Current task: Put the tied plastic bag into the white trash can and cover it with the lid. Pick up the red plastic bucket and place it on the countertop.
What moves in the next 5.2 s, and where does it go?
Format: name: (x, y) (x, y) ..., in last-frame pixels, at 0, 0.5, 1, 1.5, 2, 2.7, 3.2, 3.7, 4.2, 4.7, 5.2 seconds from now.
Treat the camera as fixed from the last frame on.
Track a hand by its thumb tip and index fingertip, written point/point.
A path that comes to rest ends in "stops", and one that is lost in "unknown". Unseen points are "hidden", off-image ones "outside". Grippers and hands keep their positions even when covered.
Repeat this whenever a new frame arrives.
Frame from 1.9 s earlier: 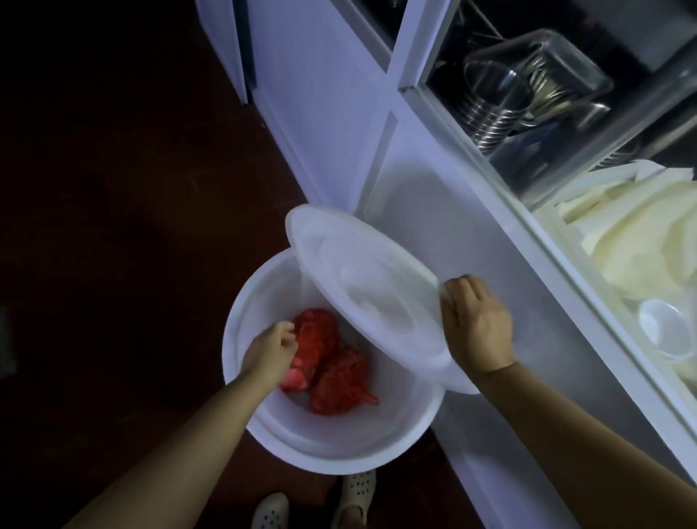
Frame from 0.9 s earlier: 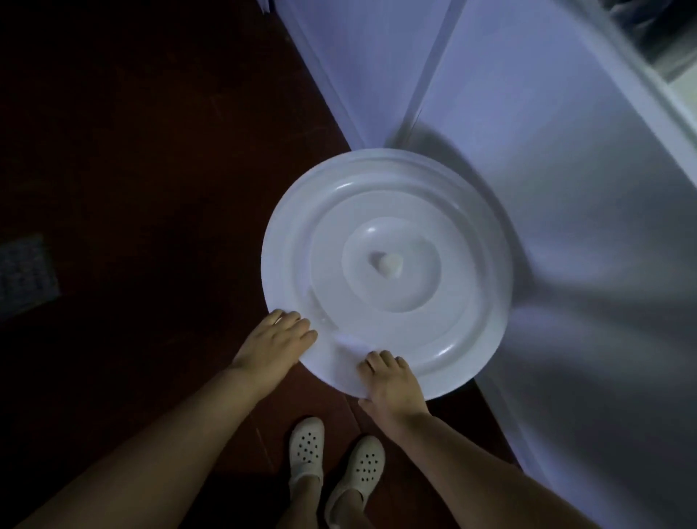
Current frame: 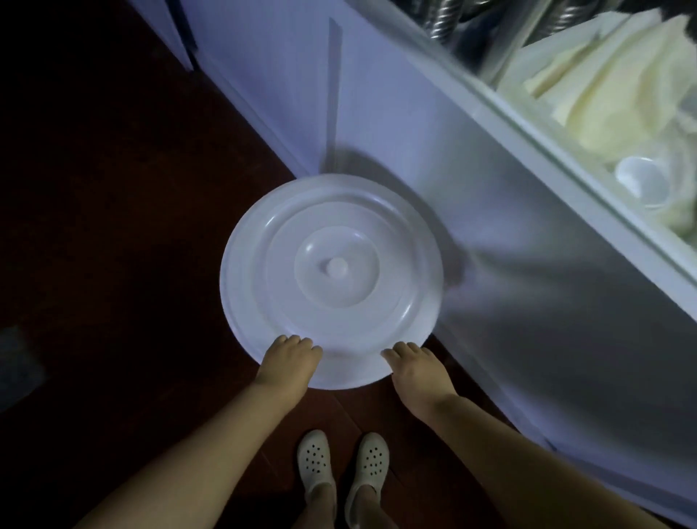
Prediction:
left hand: (287, 393)/(303, 378) (581, 498)/(594, 498) outside unknown
right hand: (399, 365)/(381, 346) outside outside unknown

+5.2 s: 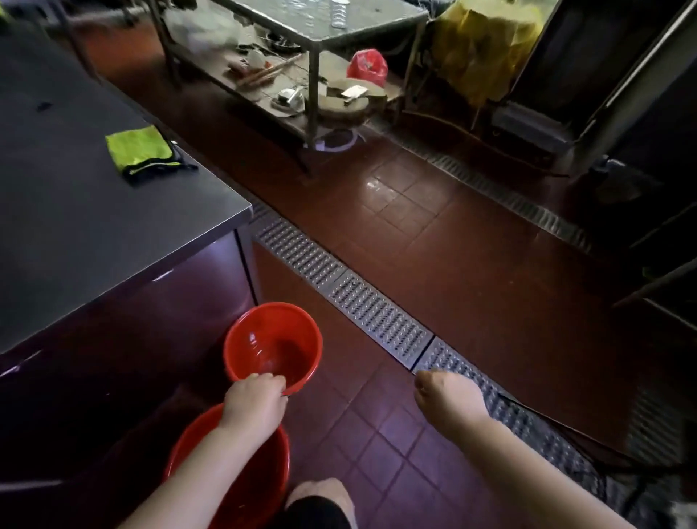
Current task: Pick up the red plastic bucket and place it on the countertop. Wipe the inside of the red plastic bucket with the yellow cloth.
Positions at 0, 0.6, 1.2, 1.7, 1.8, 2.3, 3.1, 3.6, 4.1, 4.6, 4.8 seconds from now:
red plastic bucket: (273, 347) (273, 347) (273, 347) (273, 347) (273, 347) (284, 330) (204, 276) (119, 165) (18, 152) (16, 176) (27, 176)
yellow cloth with black trim: (144, 151) (144, 151) (144, 151) (144, 151) (144, 151) (144, 151) (144, 151) (144, 151) (144, 151) (144, 151) (134, 134)
left hand: (286, 391)/(280, 386) (281, 260)/(275, 261) (292, 313)/(295, 315) (302, 354)/(292, 367) (304, 357)/(290, 378) (311, 349)/(300, 364) (308, 302)/(285, 341) (232, 207)/(192, 236) (133, 171)/(104, 188) (103, 192)/(87, 190) (108, 194)/(91, 201)
right hand: (417, 384)/(423, 385) (346, 223)/(343, 229) (299, 246)/(300, 253) (288, 297)/(280, 301) (288, 305)/(274, 304) (300, 294)/(290, 286) (259, 198)/(251, 179) (201, 110)/(195, 88) (117, 92)/(109, 87) (142, 154)/(132, 143) (132, 153)/(123, 143)

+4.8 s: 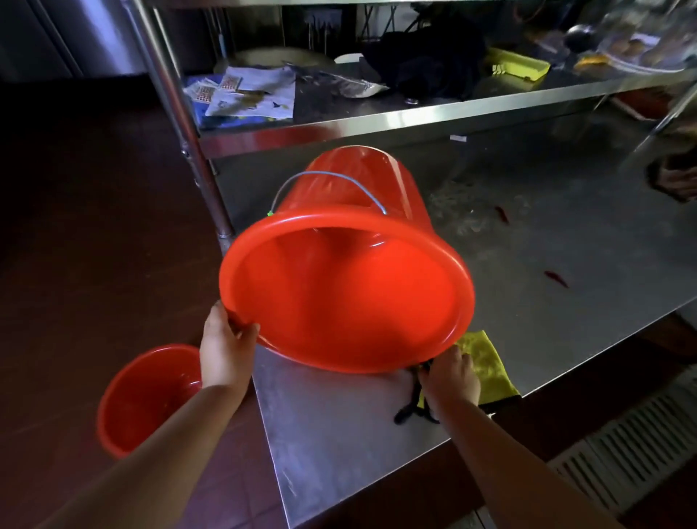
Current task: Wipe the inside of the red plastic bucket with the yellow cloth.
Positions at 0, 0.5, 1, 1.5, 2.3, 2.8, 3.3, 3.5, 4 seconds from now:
red plastic bucket: (346, 265) (350, 262) (343, 281) (353, 269) (345, 257) (353, 263) (332, 253) (340, 258) (347, 266)
yellow cloth with black trim: (477, 371) (443, 388) (311, 340) (320, 322) (334, 272) (303, 325) (330, 263) (323, 266) (293, 316)
left hand: (253, 323)/(237, 306) (257, 335)/(247, 330) (218, 343)/(206, 342) (227, 329)/(217, 316) (234, 328)/(222, 308) (229, 320)/(217, 316) (204, 310)/(191, 284) (226, 335)/(221, 324) (214, 326)/(209, 315)
right hand: (417, 362)/(441, 354) (424, 392)/(440, 407) (259, 377)/(274, 353) (262, 343)/(283, 306) (284, 284)/(302, 253) (256, 348)/(268, 299) (291, 275)/(299, 246) (279, 283)/(292, 253) (249, 336)/(260, 298)

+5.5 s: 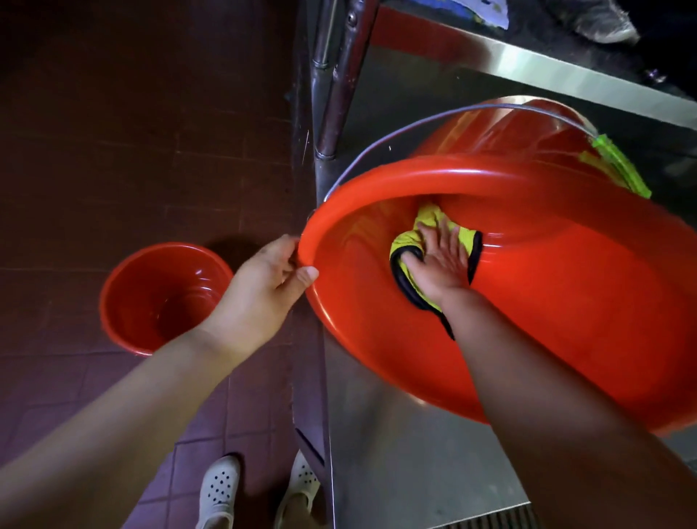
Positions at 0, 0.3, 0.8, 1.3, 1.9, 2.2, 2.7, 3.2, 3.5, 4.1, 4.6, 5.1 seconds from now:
red plastic bucket: (506, 267) (508, 273) (512, 270) (508, 275) (515, 277) (504, 270) (510, 284) (499, 266) (492, 274) (507, 266) (505, 267) (510, 281)
yellow cloth with black trim: (436, 253) (394, 288) (412, 275) (417, 277) (419, 270) (433, 251) (381, 303) (440, 250) (398, 287) (429, 255) (387, 300) (426, 266)
left hand: (319, 269)/(322, 253) (318, 297)/(320, 276) (322, 270)/(318, 265) (329, 326)/(335, 308) (317, 287)/(317, 272) (320, 300)/(321, 279) (322, 302)/(323, 276) (307, 285)/(311, 265) (310, 310)/(312, 285) (299, 258)/(298, 238) (318, 323)/(323, 297) (306, 275)/(309, 266)
right hand: (402, 254)/(418, 225) (354, 303)/(388, 252) (383, 286)/(398, 240) (384, 284)/(406, 237) (396, 279)/(408, 232) (405, 262)/(419, 219) (345, 309)/(360, 283) (404, 250)/(422, 218) (357, 294)/(377, 250) (398, 254)/(404, 220) (348, 307)/(363, 259) (397, 263)/(409, 228)

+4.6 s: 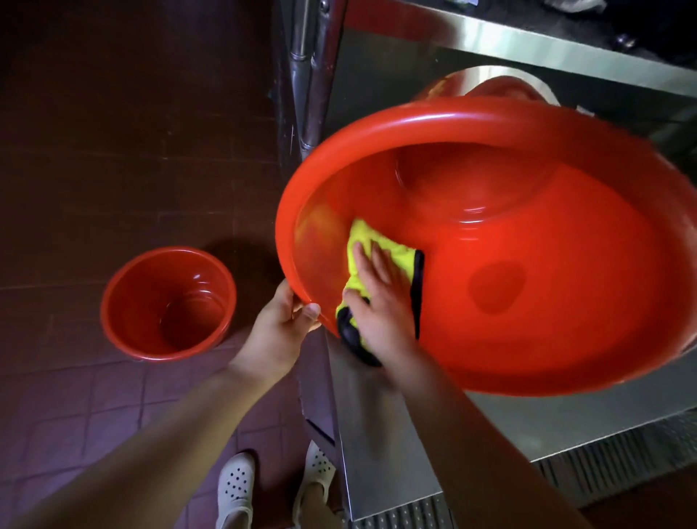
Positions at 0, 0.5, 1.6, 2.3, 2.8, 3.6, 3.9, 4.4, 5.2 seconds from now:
red plastic bucket: (490, 235) (494, 244) (504, 255) (508, 264) (500, 258) (501, 258) (482, 247) (495, 254) (505, 263)
yellow cloth with black trim: (381, 278) (418, 244) (440, 246) (389, 290) (442, 246) (437, 247) (429, 245) (390, 272) (377, 285)
left hand: (316, 304)/(320, 280) (300, 258)/(302, 248) (321, 253)/(313, 243) (311, 283)/(316, 275) (305, 278)/(309, 256) (302, 242)/(305, 211) (289, 271)/(287, 250) (296, 249)/(297, 226) (309, 280)/(299, 261)
right hand: (345, 288)/(355, 241) (389, 244)/(398, 209) (415, 247)/(418, 212) (365, 314)/(367, 259) (412, 252)/(419, 216) (409, 251)/(415, 215) (398, 252)/(404, 216) (366, 290)/(365, 242) (345, 307)/(355, 250)

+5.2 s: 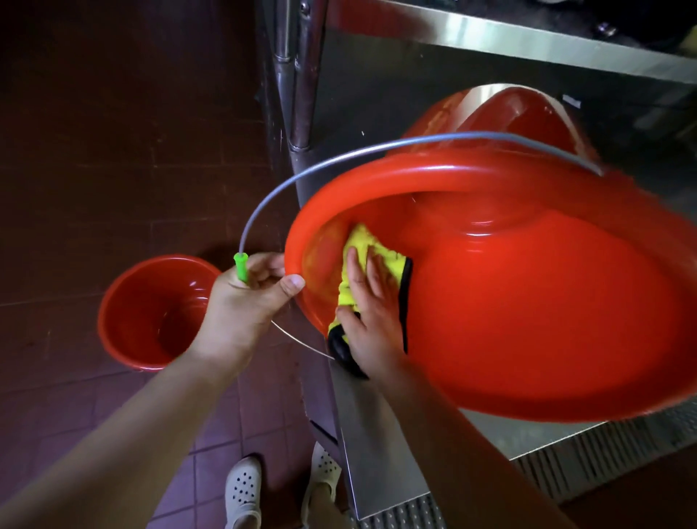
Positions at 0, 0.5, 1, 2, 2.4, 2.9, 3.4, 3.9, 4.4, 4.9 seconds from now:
red plastic bucket: (495, 256) (499, 261) (497, 269) (477, 278) (496, 287) (492, 287) (500, 303) (539, 320) (513, 318) (474, 272)
yellow cloth with black trim: (371, 284) (440, 246) (368, 297) (365, 302) (426, 256) (399, 279) (437, 270) (409, 298) (519, 200) (397, 237)
left hand: (302, 283)/(291, 264) (305, 254)/(294, 229) (312, 277)/(293, 271) (297, 285)/(296, 272) (314, 276)/(296, 250) (309, 305)/(294, 294) (307, 281)/(289, 284) (321, 242)/(297, 228) (280, 295)/(268, 260) (250, 302)/(244, 267)
right hand: (341, 308)/(348, 250) (413, 255)/(416, 218) (337, 332)/(338, 273) (333, 336)/(330, 277) (405, 266)/(406, 226) (370, 303)/(376, 254) (412, 284)/(412, 244) (394, 312)/(377, 269) (484, 228)/(495, 164) (371, 262)/(347, 221)

